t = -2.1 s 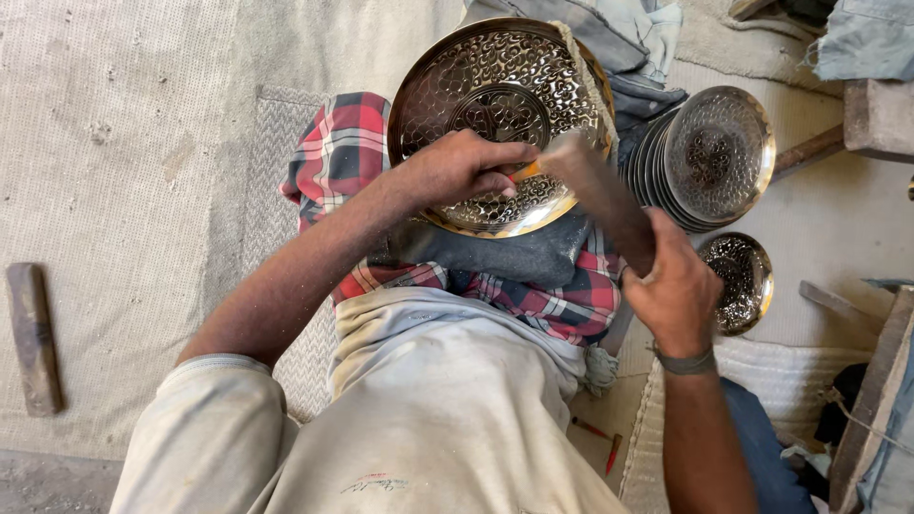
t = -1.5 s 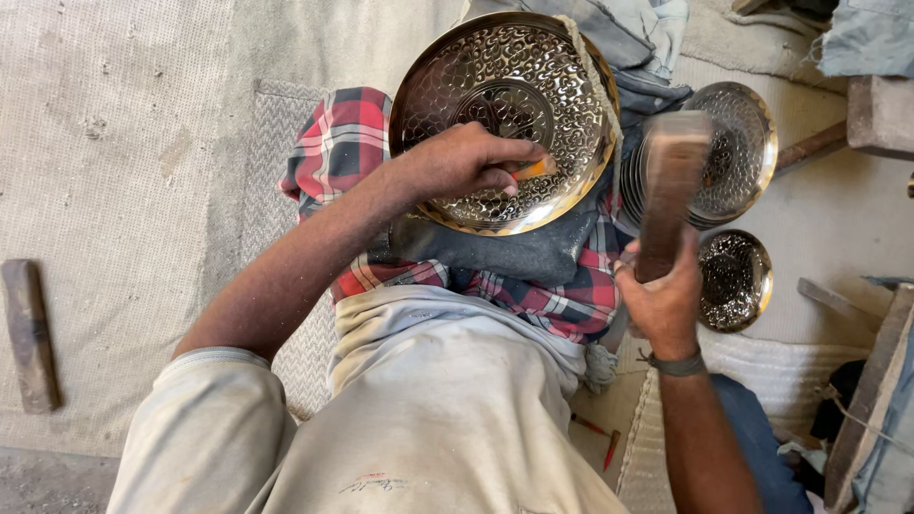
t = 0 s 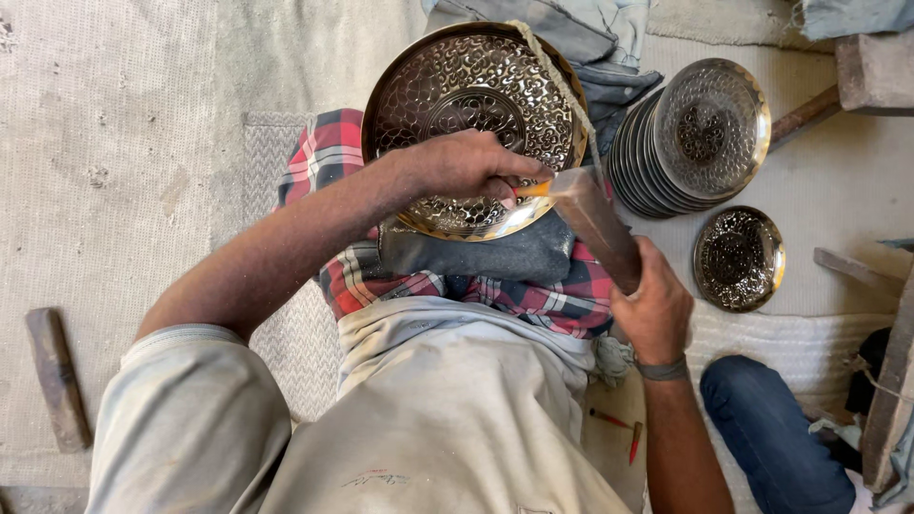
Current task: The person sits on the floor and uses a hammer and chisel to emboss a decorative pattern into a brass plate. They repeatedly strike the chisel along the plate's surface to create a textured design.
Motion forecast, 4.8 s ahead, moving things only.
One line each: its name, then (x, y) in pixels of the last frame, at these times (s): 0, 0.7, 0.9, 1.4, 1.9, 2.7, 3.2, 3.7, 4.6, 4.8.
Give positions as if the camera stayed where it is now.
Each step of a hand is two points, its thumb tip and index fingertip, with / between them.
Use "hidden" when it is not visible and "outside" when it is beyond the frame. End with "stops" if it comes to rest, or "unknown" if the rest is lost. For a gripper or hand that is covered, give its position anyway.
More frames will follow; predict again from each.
orange-handled chisel: (530, 190) (528, 191) (527, 193) (529, 191) (484, 163) (479, 176) stops
long wooden mallet stick: (603, 236) (655, 233) (652, 234) (654, 232) (599, 190) (614, 204) (609, 199) (604, 189) (614, 177) (608, 171)
left hand: (517, 206)/(554, 181) (514, 203)/(550, 182) (514, 205)/(552, 185) (510, 204)/(550, 180) (483, 189)/(482, 145) (482, 193)/(485, 147) (482, 195)/(487, 147) (482, 187)/(482, 145) (485, 201)/(486, 157) (484, 201)/(485, 157)
right hand: (611, 280)/(644, 239) (609, 279)/(641, 241) (607, 284)/(637, 244) (610, 277)/(641, 244) (613, 238)/(635, 179) (615, 228)/(624, 167) (626, 236)/(633, 175) (627, 234)/(631, 171) (616, 227)/(626, 169) (614, 242)/(625, 175)

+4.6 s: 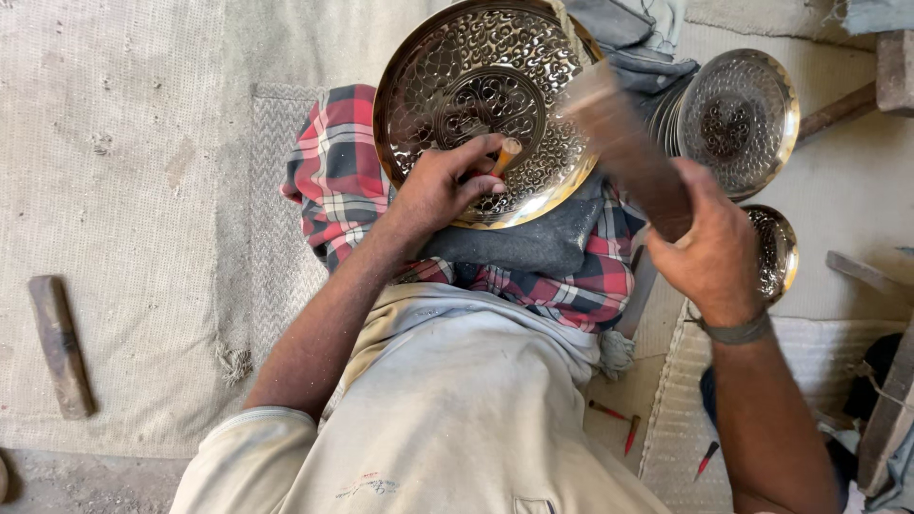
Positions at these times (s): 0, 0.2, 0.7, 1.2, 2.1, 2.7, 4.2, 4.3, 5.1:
orange-handled chisel: (504, 157) (505, 157) (503, 161) (456, 147) (443, 170) (440, 163) (487, 153) stops
long wooden mallet stick: (646, 171) (639, 164) (642, 179) (637, 176) (614, 150) (588, 139) (626, 143) (641, 163) (631, 138)
left hand: (503, 188)/(507, 141) (502, 189)/(507, 141) (501, 188)/(508, 139) (480, 171)/(460, 138) (460, 181)/(439, 165) (461, 181)/(441, 162) (499, 176)/(484, 136) stops
right hand: (642, 225)/(660, 164) (637, 240)/(657, 170) (647, 230)/(665, 169) (630, 234)/(657, 166) (605, 169)/(573, 101) (616, 155)/(581, 108) (668, 188)/(646, 130) (654, 190)/(646, 122) (677, 200)/(654, 138)

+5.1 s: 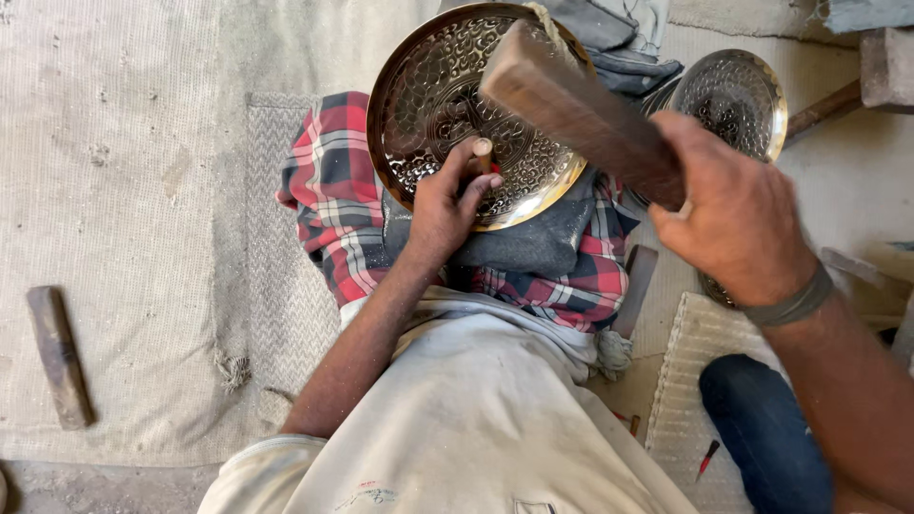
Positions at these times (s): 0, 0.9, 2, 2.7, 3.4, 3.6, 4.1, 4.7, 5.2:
orange-handled chisel: (484, 157) (466, 173) (473, 185) (459, 167) (532, 182) (532, 180) (530, 182) (535, 185) (534, 198)
long wooden mallet stick: (621, 143) (596, 113) (656, 182) (618, 173) (630, 214) (639, 209) (637, 232) (647, 222) (682, 232)
left hand: (496, 184)/(484, 144) (480, 191)/(463, 162) (484, 190)/(469, 166) (485, 181)/(463, 152) (521, 207)/(539, 160) (521, 203)/(540, 159) (521, 202)/(545, 161) (520, 201)/(547, 163) (524, 202)/(556, 182)
right hand: (669, 202)/(643, 142) (606, 175)/(614, 95) (647, 193)/(622, 131) (646, 216)/(643, 150) (641, 250)/(671, 201) (643, 255)/(671, 197) (641, 263)/(663, 208) (653, 263)/(683, 207) (632, 276)/(675, 240)

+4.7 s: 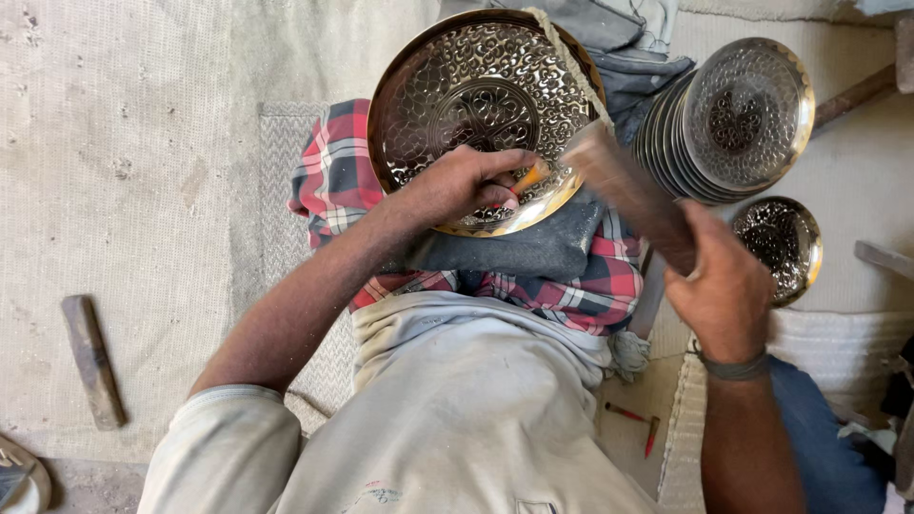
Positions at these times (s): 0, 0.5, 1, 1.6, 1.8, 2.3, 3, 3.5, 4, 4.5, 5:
large patterned brass plate: (486, 123) (486, 123) (486, 123) (486, 123) (486, 123) (486, 123) (486, 123) (486, 123) (486, 123) (486, 123) (482, 89)
orange-handled chisel: (528, 178) (529, 192) (523, 195) (525, 192) (524, 193) (523, 196) (501, 168) (500, 167) (498, 173) (499, 173) (509, 146)
long wooden mallet stick: (650, 211) (690, 220) (652, 229) (635, 234) (622, 242) (656, 232) (648, 201) (698, 123) (609, 199) (617, 207) hidden
left hand: (514, 196)/(540, 155) (519, 196)/(552, 174) (509, 208)/(544, 176) (512, 209)/(540, 178) (511, 208)/(541, 177) (507, 208)/(542, 180) (501, 201)/(501, 151) (496, 198)/(497, 149) (494, 197)/(499, 145) (498, 202)/(505, 153) (502, 177)/(502, 132)
right hand: (657, 254)/(688, 194) (636, 268)/(681, 228) (626, 279)/(663, 236) (630, 285)/(654, 233) (629, 284)/(654, 234) (618, 286)/(647, 239) (652, 253)/(675, 201) (637, 202)/(669, 143) (643, 229)/(660, 163) (647, 244)/(655, 187) (615, 295)/(630, 281)

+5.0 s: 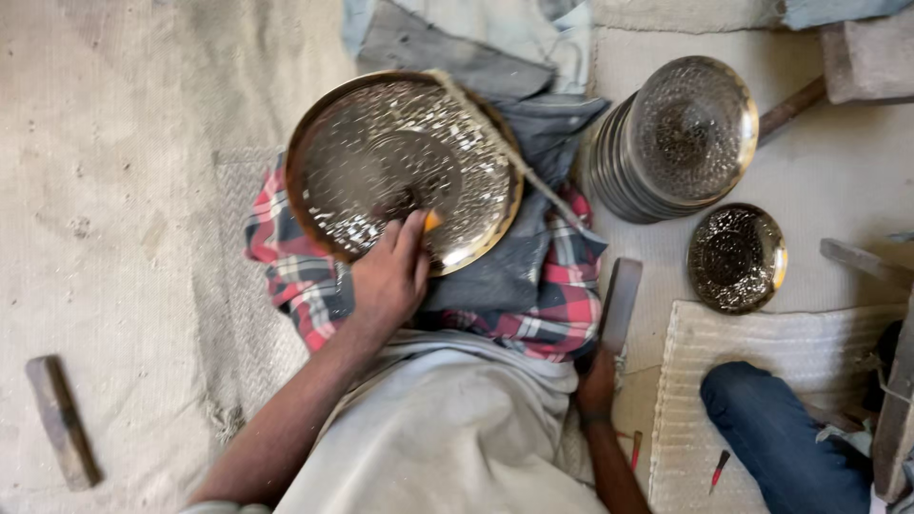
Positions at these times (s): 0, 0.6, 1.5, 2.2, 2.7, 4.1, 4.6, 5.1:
large patterned brass plate: (404, 171) (347, 228) (377, 210) (423, 203) (436, 215) (405, 254) (413, 243) (413, 243)
orange-handled chisel: (428, 223) (408, 258) (286, 173) (280, 131) (363, 141) (287, 167) (371, 263) (373, 279)
long wooden mallet stick: hidden hidden (520, 467) (520, 467) (520, 467) (520, 467) (547, 458) (647, 401)
beige rope: (507, 150) (507, 150) (501, 221) (354, 154) (459, 204) (441, 188) stops
left hand: (425, 249)/(419, 211) (404, 267)/(402, 240) (291, 199)/(284, 177) (284, 152)/(288, 125) (373, 168)/(345, 140) (296, 183)/(285, 165) (381, 292)/(370, 247) (383, 302)/(364, 264)
right hand: (574, 353)/(591, 339) (566, 370)/(598, 357) (573, 352)/(594, 350) (383, 169)/(360, 164) (493, 280)/(511, 272) (571, 273)/(582, 254) (553, 408)/(576, 399) (637, 398)/(661, 365)

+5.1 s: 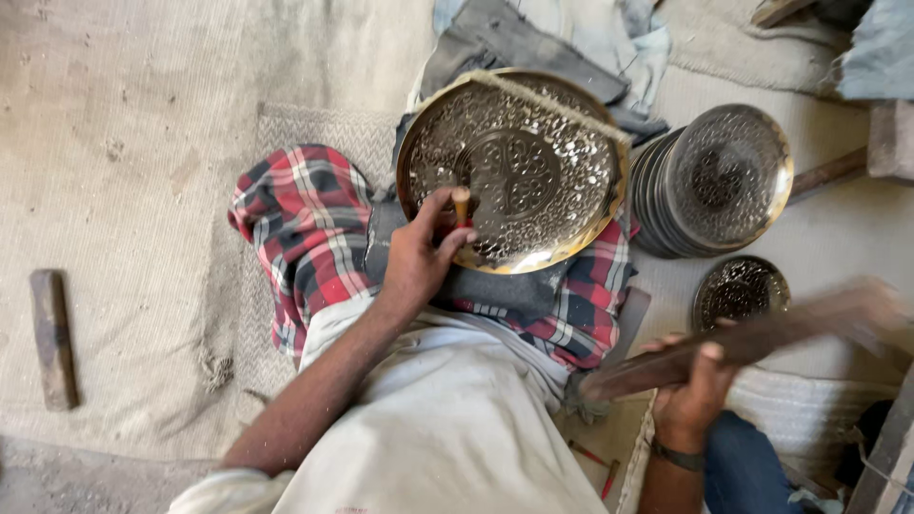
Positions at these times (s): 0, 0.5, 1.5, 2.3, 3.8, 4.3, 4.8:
long wooden mallet stick: (743, 343) (610, 224) (688, 257) (591, 233) (599, 236) (600, 216) (638, 234)
right hand: (707, 351)/(726, 324) (626, 240)/(568, 189) (570, 264)/(593, 250) (603, 232)/(608, 154) (616, 257)/(597, 183) (603, 266)/(627, 194) (651, 253)/(625, 189)

